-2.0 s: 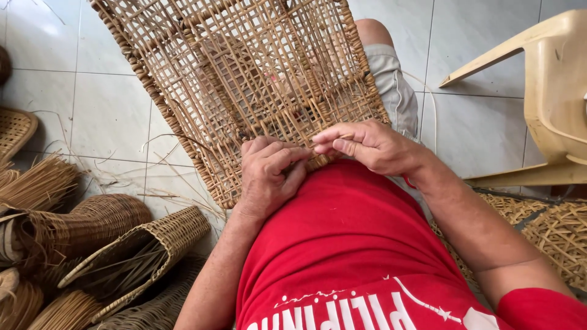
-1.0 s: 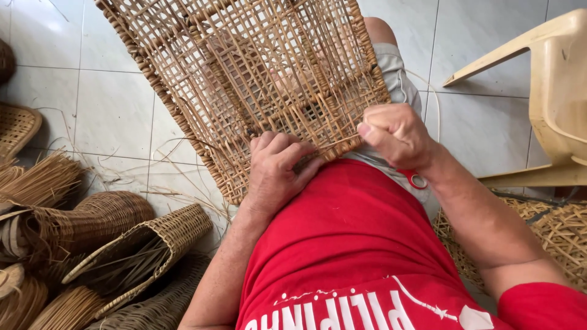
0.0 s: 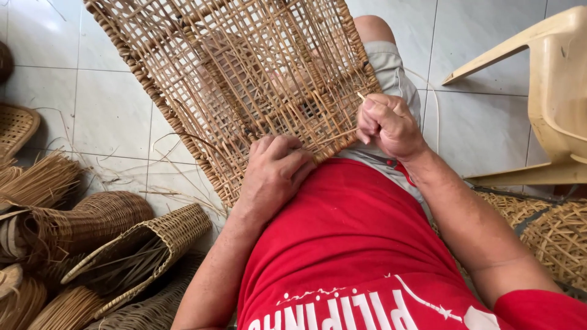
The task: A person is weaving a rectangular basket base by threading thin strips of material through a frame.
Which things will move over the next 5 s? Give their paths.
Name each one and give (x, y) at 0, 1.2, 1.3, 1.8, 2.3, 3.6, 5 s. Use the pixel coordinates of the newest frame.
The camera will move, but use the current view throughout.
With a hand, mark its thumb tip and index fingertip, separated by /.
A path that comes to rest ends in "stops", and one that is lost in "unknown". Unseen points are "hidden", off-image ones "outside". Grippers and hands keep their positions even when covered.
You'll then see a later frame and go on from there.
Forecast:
rectangular woven rattan basket: (244, 78) (249, 73) (249, 72) (245, 72) (245, 72) (239, 68) (256, 86)
left hand: (316, 160)/(309, 158) (279, 182)/(276, 171) (279, 183)/(273, 171) (281, 182)/(274, 172) (288, 178)/(282, 168) (296, 177)/(296, 165) (221, 139)/(216, 141)
right hand: (366, 102)/(373, 128) (368, 106)/(381, 127) (367, 106)/(380, 128) (367, 104)/(378, 127) (363, 106)/(373, 129) (368, 99)/(379, 121) (375, 95)/(386, 119)

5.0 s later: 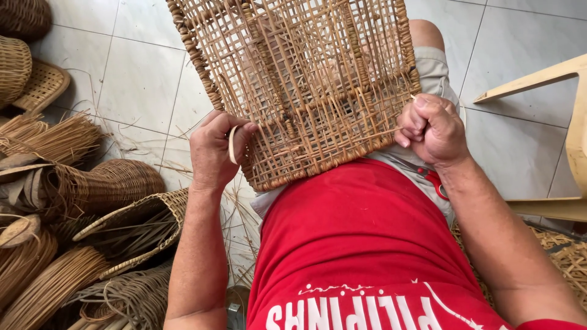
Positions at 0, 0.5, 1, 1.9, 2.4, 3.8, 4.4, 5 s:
rectangular woven rattan basket: (298, 75) (290, 69) (286, 61) (286, 59) (279, 52) (269, 72) (239, 81) (234, 84)
thin rattan weaving strip: (362, 138) (369, 136) (379, 130) (355, 139) (336, 119) (306, 126) (293, 121) (323, 121)
left hand: (254, 124)/(249, 124) (260, 134)/(220, 92) (361, 154)/(359, 134) (386, 141)/(384, 136) (360, 124)/(367, 116) (307, 133)/(304, 123) (297, 132)/(295, 119) (326, 132)/(325, 118)
right hand: (417, 102)/(424, 127) (422, 97)/(425, 125) (446, 90)/(416, 99) (444, 126)/(393, 104) (415, 87)/(416, 64) (375, 110)/(386, 70) (340, 106)/(355, 55) (339, 134)/(328, 98)

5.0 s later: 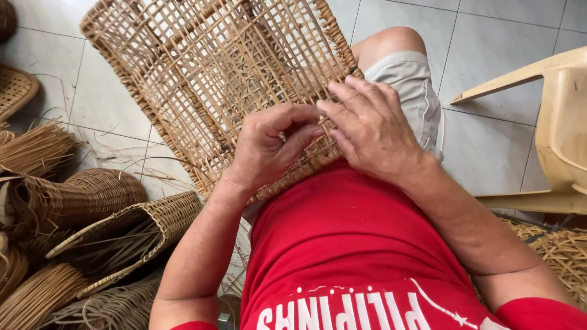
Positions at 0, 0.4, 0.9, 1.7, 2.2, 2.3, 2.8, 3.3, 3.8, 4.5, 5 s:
thin rattan weaving strip: (319, 120) (292, 128) (309, 132) (303, 155) (308, 151) (309, 151) (312, 152) (311, 154) (313, 152) (320, 150) (323, 141)
left hand: (322, 130)/(320, 117) (287, 135)/(288, 120) (308, 142)/(306, 127) (299, 169)/(293, 171) (292, 169)/(287, 171) (294, 166)/(289, 168) (300, 157)/(294, 163) (298, 160)/(288, 166) (303, 158)/(293, 163) (314, 160)/(315, 151) (302, 160)/(301, 149)
right hand: (332, 133)/(321, 97) (330, 135)/(317, 120) (330, 135)/(318, 120) (332, 136)/(321, 125) (332, 147)/(319, 145) (333, 147)/(319, 146) (323, 151)/(322, 147) (323, 149)/(325, 144) (322, 150)/(327, 145) (327, 141)/(334, 141) (338, 131)/(347, 134)

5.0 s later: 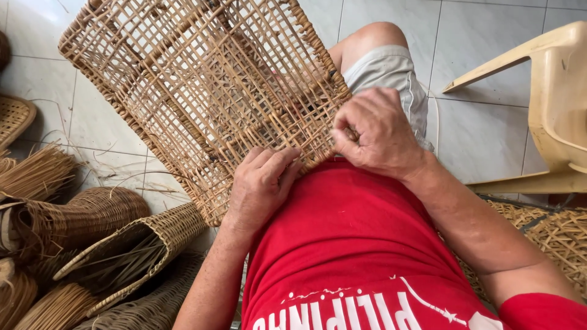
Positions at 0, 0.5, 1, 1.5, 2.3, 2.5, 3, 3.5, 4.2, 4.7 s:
rectangular woven rattan basket: (205, 95) (206, 98) (194, 97) (196, 97) (204, 85) (209, 83) (218, 79) (207, 84) stops
thin rattan weaving strip: (321, 142) (314, 153) (331, 136) (317, 148) (331, 129) (331, 129) (338, 108) (329, 122) (319, 131) (319, 140)
left hand: (299, 163)/(298, 152) (304, 165)/(302, 155) (301, 161)/(301, 154) (311, 167)/(298, 156) (324, 150)/(323, 134) (330, 143)/(328, 137) (326, 130)/(326, 121) (331, 132)/(331, 125) (301, 146)/(310, 141) (308, 149)/(308, 149)
right hand: (335, 130)/(345, 133) (319, 147)/(332, 143) (360, 124)/(374, 125) (332, 130)/(340, 152) (340, 107)/(337, 131) (341, 107)/(334, 128) (358, 100)/(350, 99) (337, 122)/(331, 119) (336, 128)/(332, 126) (335, 133)/(332, 129)

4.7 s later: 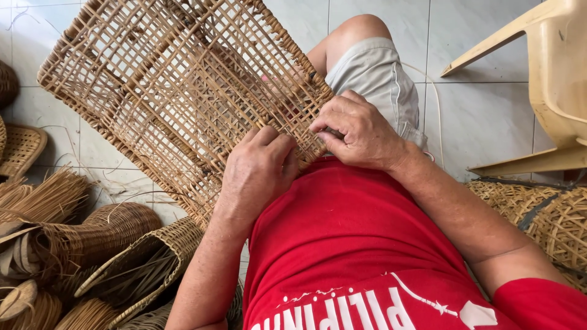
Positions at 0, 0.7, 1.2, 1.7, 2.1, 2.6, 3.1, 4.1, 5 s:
rectangular woven rattan basket: (186, 99) (183, 100) (183, 98) (181, 101) (189, 101) (182, 100) (175, 103) (166, 101) (173, 105)
thin rattan weaving strip: (301, 142) (309, 138) (306, 138) (296, 145) (301, 145) (303, 142) (301, 144) (305, 140) (312, 134)
left hand: (292, 152)/(291, 152) (295, 138)/(295, 146) (295, 144)/(295, 145) (287, 155)/(287, 153) (284, 152)/(286, 155) (290, 145)/(292, 152) (290, 151)/(289, 154) (297, 152)/(298, 151) (304, 148)/(304, 139)
right hand: (316, 133)/(313, 130) (318, 138)/(315, 132) (322, 135)/(313, 132) (321, 137)/(312, 134) (316, 144)/(311, 143) (309, 143)/(312, 142) (311, 143)/(313, 139) (308, 142)/(315, 135) (320, 131)/(330, 124)

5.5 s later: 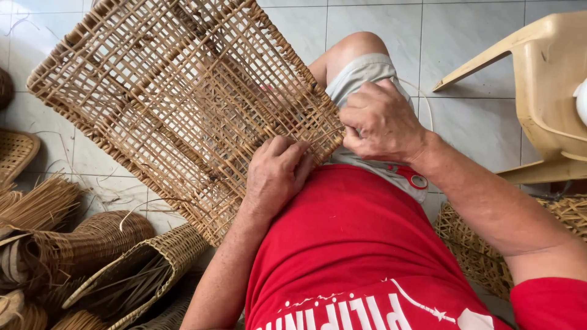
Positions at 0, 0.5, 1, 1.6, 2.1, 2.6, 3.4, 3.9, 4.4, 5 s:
rectangular woven rattan basket: (185, 110) (188, 108) (187, 101) (215, 97) (216, 94) (219, 92) (218, 93) (214, 96) stops
thin rattan weaving strip: (326, 135) (328, 134) (337, 120) (332, 118) (342, 114) (338, 117) (327, 133) (331, 130) (330, 130) (336, 129)
left hand: (312, 153)/(307, 147) (319, 158)/(306, 154) (317, 158)/(311, 153) (328, 150)/(323, 125) (338, 134)/(344, 118) (336, 129)/(329, 116) (314, 146)/(315, 144) (326, 137)/(320, 139) (325, 135)/(325, 132) (330, 143)/(325, 134)
right hand: (349, 126)/(357, 128) (353, 121)/(362, 126) (360, 96)/(359, 95) (352, 105)/(337, 86) (348, 109)/(335, 89) (344, 109)/(336, 84) (345, 128)/(332, 130) (336, 134)/(335, 130) (337, 131)/(334, 128) (345, 121)/(348, 122)

